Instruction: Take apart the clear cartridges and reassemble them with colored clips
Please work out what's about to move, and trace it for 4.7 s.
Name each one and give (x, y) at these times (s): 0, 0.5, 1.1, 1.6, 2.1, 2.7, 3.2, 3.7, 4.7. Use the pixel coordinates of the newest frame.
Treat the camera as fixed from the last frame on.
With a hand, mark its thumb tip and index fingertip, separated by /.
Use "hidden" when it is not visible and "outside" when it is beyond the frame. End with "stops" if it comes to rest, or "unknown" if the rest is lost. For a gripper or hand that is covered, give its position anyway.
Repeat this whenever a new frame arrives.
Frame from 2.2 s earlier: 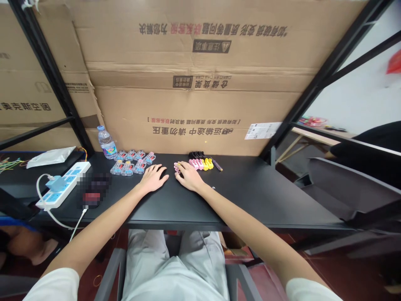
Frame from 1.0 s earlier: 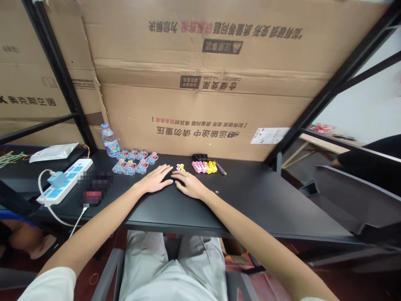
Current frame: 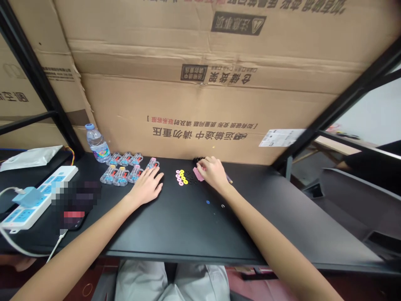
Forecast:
pink plastic clip: (198, 174) (198, 174) (176, 183) (171, 187) stops
left hand: (162, 183)/(164, 173) (171, 176)/(175, 177) (177, 191)/(179, 175) (173, 197)/(174, 177) (172, 194)/(175, 176) (176, 199)/(176, 180) (176, 197)/(178, 180) (177, 197)/(179, 180) (172, 194)/(175, 180)
right hand: (198, 163)/(198, 167) (198, 168)/(202, 175) (181, 177)/(181, 183) (181, 186)/(180, 183) (182, 190)/(176, 192) (177, 181)/(175, 180) (176, 181)/(178, 179) (176, 181)/(180, 178) (180, 186)/(176, 187)

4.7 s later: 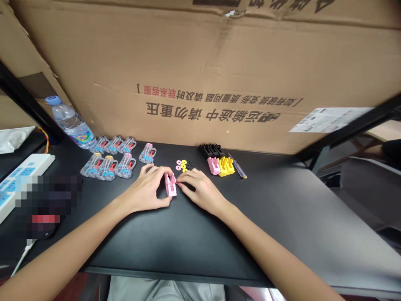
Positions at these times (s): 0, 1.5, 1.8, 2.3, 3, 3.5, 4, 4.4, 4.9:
pink plastic clip: (171, 185) (173, 190) (172, 184) (182, 169) (188, 177) (190, 176) (184, 182) (182, 179) (180, 181)
clear cartridge with pink tip: (148, 154) (148, 154) (148, 154) (148, 153) (159, 184) (162, 183) (164, 179) (166, 173) (167, 172)
small pink ring: (179, 182) (178, 185) (175, 177) (182, 164) hidden hidden hidden hidden hidden
left hand: (169, 194)/(173, 177) (171, 195)/(177, 181) (175, 193)/(173, 174) (155, 169)/(159, 156) (167, 195)/(167, 171) (168, 192)/(168, 179) (163, 189)/(168, 166) (169, 185)/(171, 167) (172, 187)/(172, 169)
right hand: (179, 184)/(175, 184) (174, 183)/(178, 174) (182, 170)/(177, 168) (182, 172)/(181, 171) (187, 168)/(187, 177) (188, 168)/(189, 175) (182, 184)/(189, 184) (181, 179)/(184, 180) (180, 180)/(183, 182)

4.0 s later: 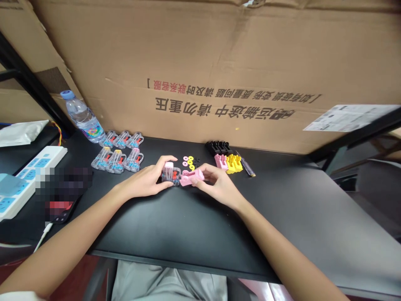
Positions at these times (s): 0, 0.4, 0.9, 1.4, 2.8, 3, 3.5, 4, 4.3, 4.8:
pink plastic clip: (192, 177) (191, 174) (188, 175) (187, 176) (187, 167) (188, 163) (178, 149) (178, 153) (175, 153) (172, 163)
clear cartridge with pink tip: (171, 174) (174, 168) (174, 167) (176, 167) (178, 158) (179, 156) (169, 146) (170, 150) (166, 148) (166, 157)
left hand: (171, 184)/(175, 161) (177, 179)/(179, 163) (180, 181)/(180, 165) (182, 183)/(182, 167) (184, 175)/(181, 180) (180, 168)/(173, 177) (172, 157)/(164, 169) (173, 160)/(164, 173) (171, 158)/(163, 171) (166, 169)/(159, 177)
right hand: (190, 179)/(196, 179) (190, 174)/(191, 175) (189, 174)/(191, 177) (188, 175)/(191, 178) (189, 171)/(187, 178) (190, 169)/(186, 174) (192, 168)/(190, 148) (184, 182)/(181, 163) (187, 179)/(185, 159) (186, 181)/(176, 170)

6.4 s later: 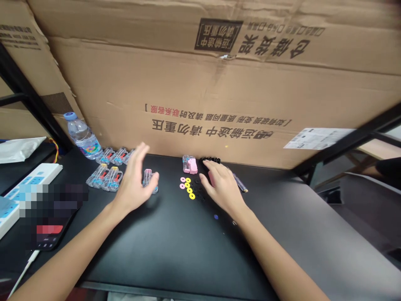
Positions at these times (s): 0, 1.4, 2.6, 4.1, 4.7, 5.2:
pink plastic clip: hidden (191, 183) (170, 196) (175, 199) (169, 191) (170, 191)
small pink ring: (182, 186) (182, 186) (180, 194) (180, 194) hidden hidden
small pink ring: (183, 180) (183, 180) (183, 180) (183, 180) (180, 187) (177, 192)
left hand: (156, 175)/(153, 151) (170, 202)/(175, 172) (172, 207)/(175, 186) (175, 209)/(183, 188) (169, 199)/(175, 180) (170, 199)/(172, 182)
right hand: (202, 175)/(201, 162) (195, 178)/(195, 164) (181, 193)/(180, 195) (178, 195)/(183, 184) (184, 188)/(179, 180) (179, 195)/(175, 193)

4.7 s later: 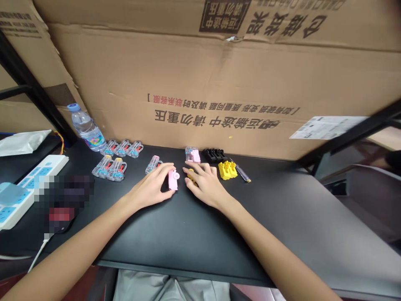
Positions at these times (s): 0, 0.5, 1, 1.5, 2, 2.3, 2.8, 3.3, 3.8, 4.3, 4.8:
pink plastic clip: (173, 180) (173, 180) (179, 184) (180, 187) (180, 188) (180, 183) (191, 171) (192, 172) (192, 173) (193, 179) (186, 179)
clear cartridge with pink tip: (154, 165) (154, 165) (154, 165) (154, 165) (154, 165) (154, 165) (155, 167) (161, 180) (167, 177) (169, 179) (171, 177)
small pink ring: (183, 176) (181, 181) (183, 180) (184, 183) (185, 186) (184, 179) hidden hidden hidden hidden hidden
left hand: (173, 188)/(178, 170) (173, 188)/(176, 172) (177, 191)/(183, 176) (178, 190)/(186, 176) (178, 189)/(187, 178) (182, 192)/(184, 174) (154, 167)/(155, 157) (163, 181)/(166, 165) (171, 185)/(177, 168) (170, 188)/(179, 160) (174, 186)/(177, 161)
right hand: (187, 178)/(183, 170) (183, 184)/(178, 183) (189, 177)/(184, 175) (183, 180)/(177, 176) (185, 181)/(182, 167) (181, 183)/(181, 165) (188, 177)/(193, 160) (190, 174)/(192, 163) (189, 176)/(189, 167) (189, 178)/(187, 174) (184, 182)/(183, 177)

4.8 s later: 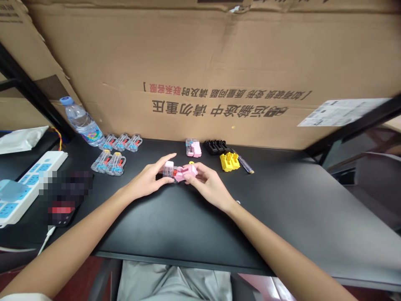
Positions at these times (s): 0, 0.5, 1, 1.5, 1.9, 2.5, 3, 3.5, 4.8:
pink plastic clip: (185, 172) (185, 173) (184, 175) (187, 178) (184, 168) (184, 169) (195, 166) (194, 164) (172, 165)
clear cartridge with pink tip: (170, 171) (171, 170) (171, 170) (177, 183) (178, 158) (174, 161) (177, 162) (179, 165) (166, 162)
left hand: (174, 180)/(176, 154) (175, 180)/(176, 156) (176, 182)/(177, 158) (173, 175)/(183, 162) (178, 171)/(173, 177) (180, 175)/(176, 179) (172, 166)/(165, 178) (177, 177)/(171, 182) (169, 171)/(159, 179)
right hand: (184, 175)/(183, 170) (183, 175)/(183, 172) (181, 177)/(181, 173) (188, 169)/(180, 166) (184, 173)/(181, 175) (182, 173)/(182, 183) (199, 161)/(208, 183) (201, 160)/(210, 180) (180, 186)/(172, 173)

